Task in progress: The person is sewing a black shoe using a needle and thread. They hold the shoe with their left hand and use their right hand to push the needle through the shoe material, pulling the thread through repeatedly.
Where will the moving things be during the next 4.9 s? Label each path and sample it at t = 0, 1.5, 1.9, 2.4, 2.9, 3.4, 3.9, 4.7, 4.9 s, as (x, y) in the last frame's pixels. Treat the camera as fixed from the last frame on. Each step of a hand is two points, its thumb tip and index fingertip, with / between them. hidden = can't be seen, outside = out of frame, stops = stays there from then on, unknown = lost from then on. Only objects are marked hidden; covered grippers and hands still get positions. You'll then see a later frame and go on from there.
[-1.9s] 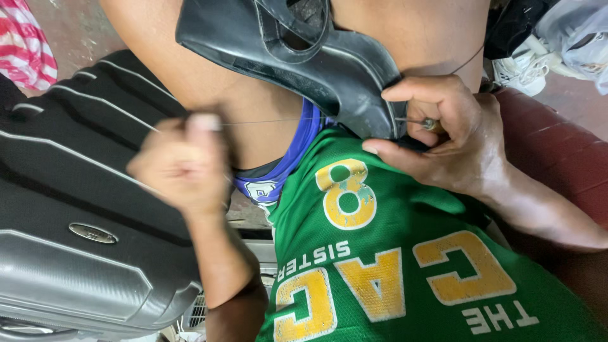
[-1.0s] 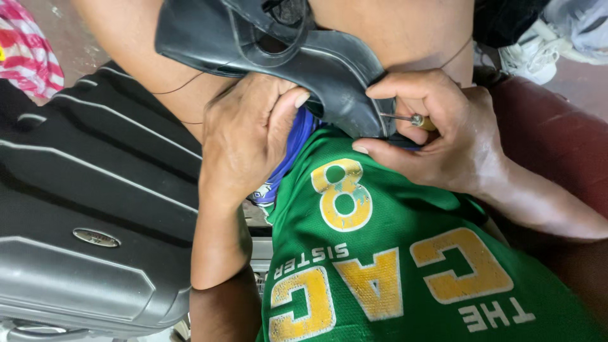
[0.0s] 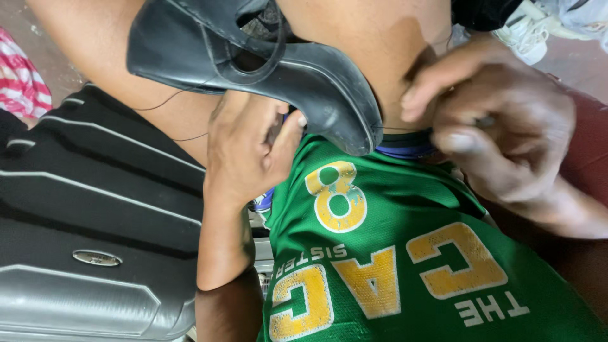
black strap shoe: (264, 66) (263, 63) (263, 63) (266, 67) (260, 68) (248, 80) (263, 70) (262, 65) (258, 61)
sewing awl with brass handle: hidden (369, 117) (368, 115) (375, 111) (370, 107) (357, 115) (410, 99) (375, 108) (371, 107)
black thread: (399, 128) (217, 122) (217, 122) (217, 122) (217, 122) (230, 126) (183, 156) (160, 96) (166, 90)
left hand: (296, 116)/(293, 101) (341, 143)/(332, 120) (343, 140)/(332, 118) (357, 144)/(326, 103) (358, 136)/(323, 95) (208, 151)/(224, 158) (279, 135)/(248, 127) (307, 111)/(297, 123) (306, 114)/(319, 105)
right hand: (412, 144)/(422, 138) (407, 123)/(382, 109) (408, 128)/(384, 110) (430, 142)/(392, 103) (401, 117)/(390, 104) (372, 116)/(390, 112) (378, 102)/(390, 92) (390, 116)/(395, 107) (391, 119)/(393, 106)

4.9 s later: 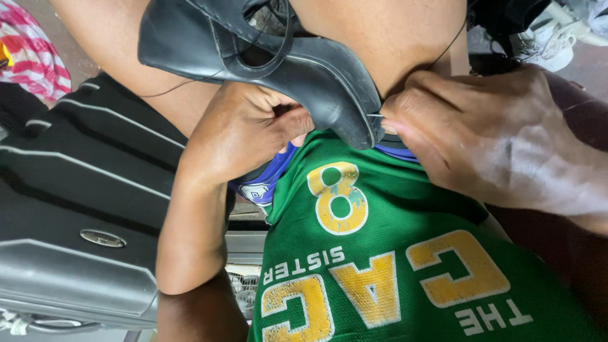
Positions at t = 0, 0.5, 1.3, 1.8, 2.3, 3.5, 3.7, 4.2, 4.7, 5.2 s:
black strap shoe: (268, 62) (263, 61) (263, 60) (250, 76) (234, 74) (241, 71) (256, 79) (257, 73) (261, 67) (266, 70)
sewing awl with brass handle: (380, 116) (372, 111) (482, 78) (463, 101) (454, 118) (424, 131) (418, 134) (392, 128) (399, 131) (426, 133)
black thread: (173, 89) (165, 91) (179, 137) (217, 141) (208, 137) (196, 131) (182, 139) (228, 118) (176, 127) (181, 132)
left hand: (313, 118)/(327, 109) (318, 112)/(325, 100) (292, 112)/(286, 101) (383, 125)/(376, 113) (337, 145)/(348, 94) (322, 152)/(305, 119) (273, 142)/(246, 134) (115, 133)/(117, 161) (308, 111)/(292, 101) (298, 114)/(257, 138)
right hand: (401, 130)/(403, 117) (409, 127)/(402, 103) (420, 115)/(476, 93) (425, 130)/(495, 107) (424, 148)/(431, 133) (415, 142)/(402, 109) (371, 174)/(390, 106) (341, 148)/(354, 99) (345, 151)/(360, 92) (376, 187)/(397, 66)

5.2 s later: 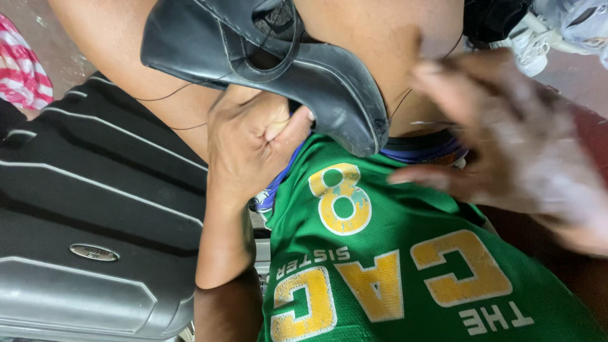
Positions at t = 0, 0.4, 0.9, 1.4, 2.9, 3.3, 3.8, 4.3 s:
black strap shoe: (274, 66) (269, 68) (256, 64) (272, 70) (273, 70) (269, 68) (282, 72) (280, 78)
sewing awl with brass handle: (439, 123) (412, 118) (381, 113) hidden (376, 111) (370, 111) (382, 113) (421, 106)
black thread: (190, 127) (191, 129) (192, 137) (208, 129) (222, 127) (222, 127) (250, 114) (204, 142)
left hand: (305, 111)/(265, 135) (298, 119)/(298, 105) (316, 131)/(305, 119) (360, 163)/(341, 125) (366, 147)/(336, 98) (363, 142)/(335, 103) (218, 139)/(237, 132) (284, 141)/(258, 132)
right hand: (387, 181)/(410, 56) (405, 149)/(428, 121) (340, 112)/(368, 122) (420, 100)/(418, 94) (431, 138)/(394, 106) (375, 129)/(373, 106) (395, 108)/(411, 104) (388, 107)/(401, 99)

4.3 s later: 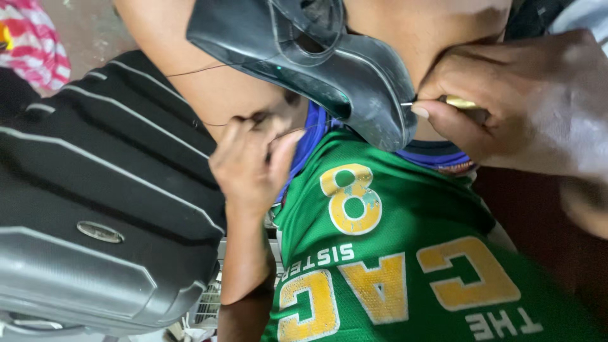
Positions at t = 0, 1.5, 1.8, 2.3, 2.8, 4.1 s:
black strap shoe: (309, 65) (313, 52) (309, 54) (308, 44) (309, 45) (295, 56)
sewing awl with brass handle: (447, 102) (412, 101) (435, 98) (456, 101) (479, 104) hidden
black thread: (223, 124) (212, 117) (222, 124) (210, 102) (244, 107) (237, 119)
left hand: (303, 129)/(280, 118) (345, 110)/(339, 108) (347, 105)/(335, 112) (317, 103)/(311, 95) (411, 108)/(414, 96) (424, 147)/(390, 26)
right hand: (413, 100)/(427, 94) (427, 119)/(440, 90) (432, 128)/(495, 102) (454, 109)/(505, 92) (443, 133)/(485, 101) (473, 105)/(460, 83)

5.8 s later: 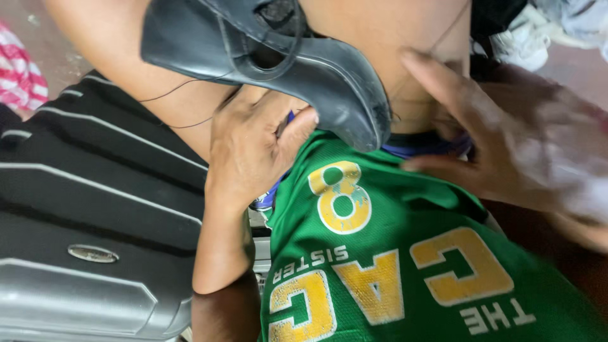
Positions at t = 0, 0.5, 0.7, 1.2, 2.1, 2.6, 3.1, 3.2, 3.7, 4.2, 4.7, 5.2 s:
black strap shoe: (275, 65) (285, 59) (285, 55) (275, 59) (296, 64) (294, 61) (290, 62) (290, 63) (287, 52) (292, 60) (307, 67) (295, 67)
sewing awl with brass handle: (423, 110) (432, 104) (419, 109) (379, 125) (393, 105) (392, 108) (391, 104) (390, 106) (408, 102) (429, 97) (442, 93) (433, 95)
black thread: (192, 124) (198, 118) (206, 110) (204, 129) (239, 108) (239, 108) (239, 108) (239, 108) (239, 108) (212, 128) (224, 123) (194, 146)
left hand: (315, 112)/(305, 103) (300, 104)/(282, 122) (315, 109)/(311, 104) (342, 120)/(298, 140) (368, 138)/(352, 108) (371, 141)/(349, 89) (374, 143)/(341, 96) (373, 145)/(341, 100) (376, 133)/(348, 92) (183, 127)/(187, 135) (297, 126)/(270, 125) (280, 137)/(285, 135)
right hand: (419, 177)/(417, 68) (412, 143)/(429, 109) (452, 130)/(454, 128) (341, 118)/(373, 133) (436, 120)/(409, 96) (444, 119)/(402, 92) (447, 124)/(412, 93) (446, 122)/(413, 89) (403, 107)/(410, 102) (398, 100)/(424, 91) (405, 100)/(422, 93) (398, 105)/(422, 96)

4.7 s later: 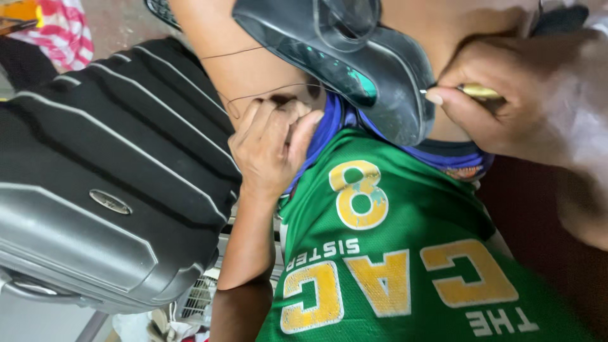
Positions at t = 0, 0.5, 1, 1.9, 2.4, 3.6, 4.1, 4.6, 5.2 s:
black strap shoe: (344, 55) (334, 53) (329, 55) (325, 50) (325, 38) (326, 31) (313, 41) (328, 44) (328, 48)
sewing awl with brass handle: (465, 91) (457, 94) (422, 101) (437, 89) hidden (463, 107) (479, 103) (498, 99) (433, 111)
black thread: (261, 94) (239, 102) (253, 108) (243, 101) (233, 81) (268, 83) (256, 95) (231, 73) (262, 112)
left hand: (324, 112)/(301, 105) (313, 111)/(317, 112) (358, 103)/(358, 96) (356, 101)/(336, 109) (336, 91)/(332, 79) (427, 128)/(442, 35) (428, 136)/(407, 38) (325, 109)/(323, 83) (161, 110)/(159, 152)
right hand: (430, 95)/(447, 90) (424, 100)/(446, 93) (432, 108)/(444, 98) (429, 114)/(486, 96) (431, 113)/(467, 87) (437, 123)/(443, 107) (447, 99)/(443, 77) (457, 107)/(459, 69) (379, 136)/(402, 79)

